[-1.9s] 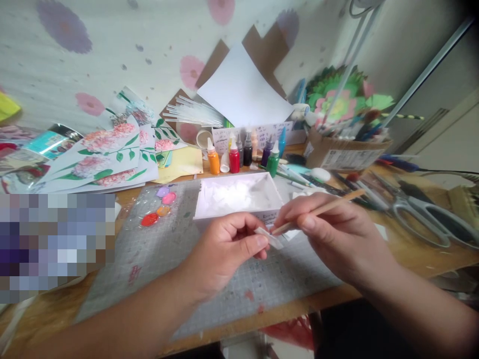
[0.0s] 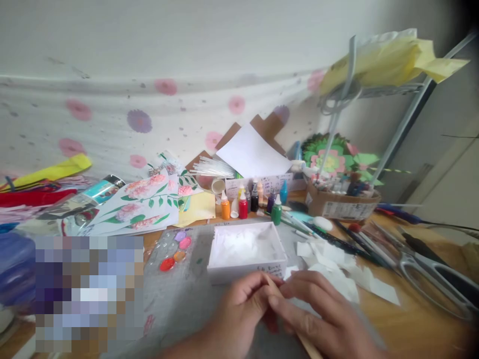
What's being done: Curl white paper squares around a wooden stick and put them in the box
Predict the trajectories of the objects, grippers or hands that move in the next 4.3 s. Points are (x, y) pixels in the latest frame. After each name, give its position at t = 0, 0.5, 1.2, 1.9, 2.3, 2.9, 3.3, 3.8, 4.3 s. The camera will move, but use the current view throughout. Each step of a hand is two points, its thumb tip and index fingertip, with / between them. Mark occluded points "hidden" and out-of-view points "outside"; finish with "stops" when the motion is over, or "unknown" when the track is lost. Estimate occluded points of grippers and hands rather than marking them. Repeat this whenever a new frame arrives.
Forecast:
wooden stick: (293, 321) (295, 334) (293, 311) (311, 346) outside outside outside hidden outside
black utility knife: (425, 249) (425, 249) (425, 249) (418, 240) outside outside outside outside outside
left hand: (273, 283)/(285, 292) (284, 300)/(283, 311) (307, 320)/(290, 343) (315, 342)/outside outside outside outside unknown
right hand: (289, 319)/(266, 295) (294, 320)/(272, 303) (406, 242)/(409, 243) (417, 244)/(422, 239) (457, 208)/(455, 192) outside outside outside outside

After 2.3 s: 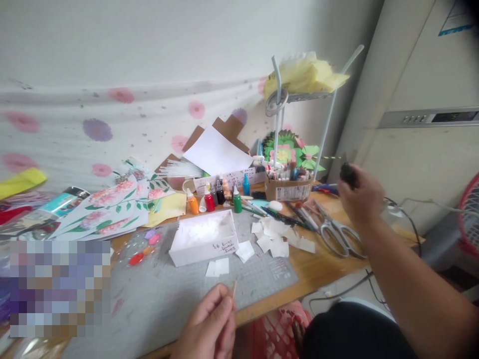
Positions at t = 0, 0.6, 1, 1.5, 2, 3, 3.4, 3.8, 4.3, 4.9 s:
wooden stick: (234, 293) outside outside outside outside outside outside outside outside outside
black utility knife: (348, 175) outside outside outside outside outside outside outside outside outside
left hand: (233, 295)/(229, 321) (232, 355)/outside outside outside outside outside outside outside outside outside
right hand: (338, 183)/(339, 172) outside outside outside outside outside outside outside outside/(254, 356) outside

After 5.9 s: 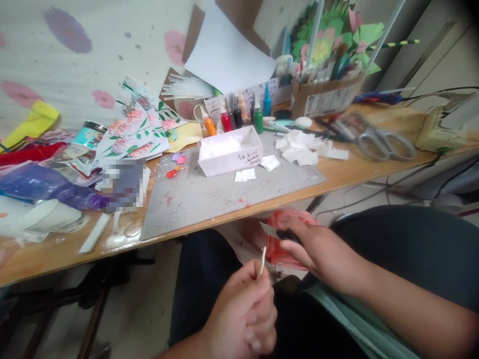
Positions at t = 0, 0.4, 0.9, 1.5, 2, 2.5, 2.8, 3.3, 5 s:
wooden stick: (262, 265) (263, 254) (256, 244) (256, 257) (256, 259) (265, 257) (268, 259) (259, 255) (245, 221)
black utility knife: (284, 235) (294, 230) (278, 251) (275, 253) (283, 237) (278, 252) (282, 233) (293, 231) (384, 114)
left hand: (266, 270)/(262, 290) (266, 257)/(272, 272) (261, 249)/(258, 265) (258, 260)/(260, 285) (260, 259)/(262, 283) (263, 258)/(268, 286) (263, 261)/(267, 293) (260, 255)/(263, 280) (244, 196)/(241, 214)
right hand: (280, 241)/(276, 231) (280, 243)/(276, 236) (282, 254)/(279, 251) (279, 247)/(278, 243) (281, 238)/(279, 237) (279, 250)/(277, 247) (282, 236)/(280, 233) (268, 245)/(265, 242) (370, 111)/(377, 104)

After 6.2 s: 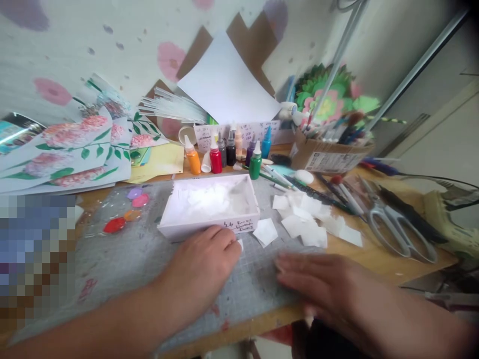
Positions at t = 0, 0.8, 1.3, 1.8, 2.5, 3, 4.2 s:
wooden stick: hidden (299, 281) outside (279, 234) (292, 222) (278, 227) (281, 250)
white paper square: hidden hidden hidden hidden (231, 242) (223, 249) (228, 259)
left hand: (235, 258)/(235, 264) (236, 269)/(235, 260) (228, 262)/(235, 270) (241, 273)/(243, 261) (238, 244)/(240, 242) (237, 257)/(232, 259) (243, 273)/(240, 269)
right hand: (308, 316)/(276, 291) (294, 290)/(266, 279) outside (259, 237)/(257, 237) (280, 233)/(277, 228) (259, 235)/(253, 238) (259, 262)/(254, 265)

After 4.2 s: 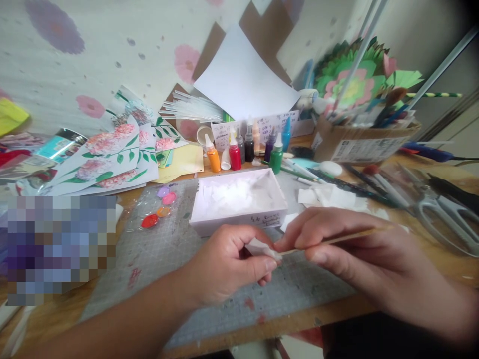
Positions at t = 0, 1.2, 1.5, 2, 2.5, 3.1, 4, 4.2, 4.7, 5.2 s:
wooden stick: (329, 240) (323, 234) (322, 227) (346, 197) (316, 225) (342, 198) (335, 242) (338, 247) stops
white paper square: (263, 250) (264, 236) (268, 238) (281, 210) (266, 225) (280, 203) (257, 245) stops
left hand: (278, 266)/(274, 261) (267, 245)/(262, 257) (260, 240)/(259, 249) (219, 198)/(220, 201) (266, 241)/(263, 240) (223, 200)/(223, 205) (270, 251)/(269, 259) (270, 251)/(270, 259) (269, 253)/(269, 260) (271, 255)/(268, 262)
right hand: (303, 253)/(300, 256) (291, 240)/(286, 247) (294, 233)/(284, 243) (325, 198)/(322, 208) (287, 228)/(282, 233) (316, 198)/(313, 205) (310, 249)/(304, 253) (310, 253)/(303, 258) (306, 259)/(297, 264) (304, 259)/(296, 264)

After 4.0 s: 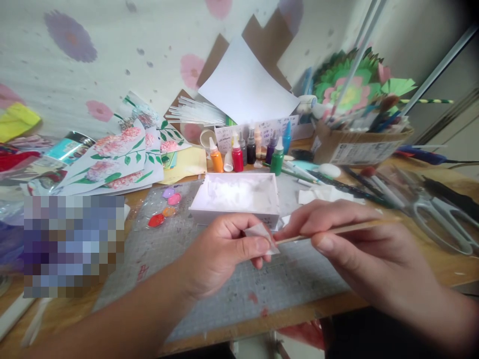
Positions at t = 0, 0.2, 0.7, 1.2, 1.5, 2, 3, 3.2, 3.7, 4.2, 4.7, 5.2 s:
wooden stick: (331, 231) (333, 236) (331, 238) (332, 239) (331, 238) (332, 240) (332, 243) (334, 245) (335, 247) (332, 244) (319, 232) (305, 187)
white paper square: (261, 238) (261, 238) (261, 240) (261, 241) (262, 242) (262, 243) (262, 244) (263, 245) (263, 240) (264, 243) (268, 243) (216, 195)
left hand: (273, 244)/(272, 251) (273, 244)/(273, 251) (272, 246)/(272, 252) (274, 248)/(271, 254) (275, 249)/(272, 255) (276, 250)/(273, 256) (276, 252)/(271, 257) (277, 253)/(270, 259) (278, 246)/(267, 253) (279, 244)/(268, 237) (263, 237)/(260, 247) (221, 192)/(222, 195)
right hand: (309, 239)/(304, 241) (309, 243)/(303, 245) (306, 248)/(298, 251) (304, 248)/(297, 252) (305, 248)/(299, 251) (306, 248)/(300, 251) (305, 255)/(302, 260) (303, 257)/(298, 260) (301, 259)/(296, 262) (300, 253)/(298, 257) (292, 239)/(287, 242) (282, 190)/(280, 198)

